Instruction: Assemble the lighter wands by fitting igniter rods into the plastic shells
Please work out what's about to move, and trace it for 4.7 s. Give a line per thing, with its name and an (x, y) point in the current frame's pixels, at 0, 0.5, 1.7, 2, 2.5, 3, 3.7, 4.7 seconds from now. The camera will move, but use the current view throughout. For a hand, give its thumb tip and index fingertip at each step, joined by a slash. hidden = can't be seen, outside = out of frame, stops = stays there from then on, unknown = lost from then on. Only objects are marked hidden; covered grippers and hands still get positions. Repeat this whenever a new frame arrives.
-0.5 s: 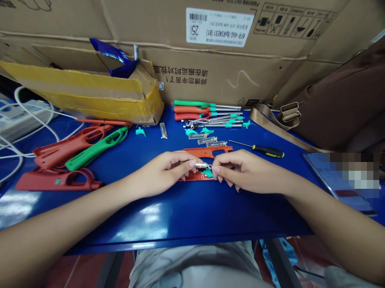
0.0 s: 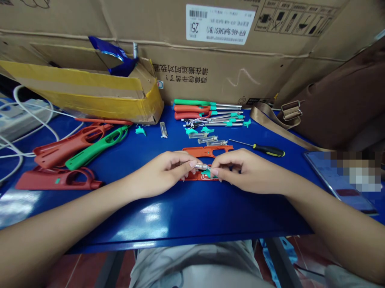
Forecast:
left hand: (200, 165)/(202, 173) (202, 163)/(197, 177) (203, 165)/(194, 181) (203, 165)/(197, 180) (203, 164)/(195, 180) (204, 164)/(194, 180) (203, 167)/(194, 183) (201, 165)/(191, 183)

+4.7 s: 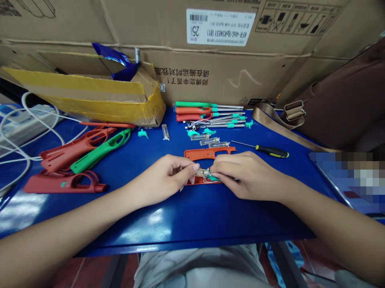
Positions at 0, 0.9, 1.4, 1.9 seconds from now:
left hand: (203, 167)/(194, 186) (202, 165)/(195, 182) (202, 166)/(196, 184) (195, 181)/(198, 178)
right hand: (218, 174)/(216, 179) (216, 171)/(210, 175) (214, 172)/(210, 176) (218, 173)/(212, 172)

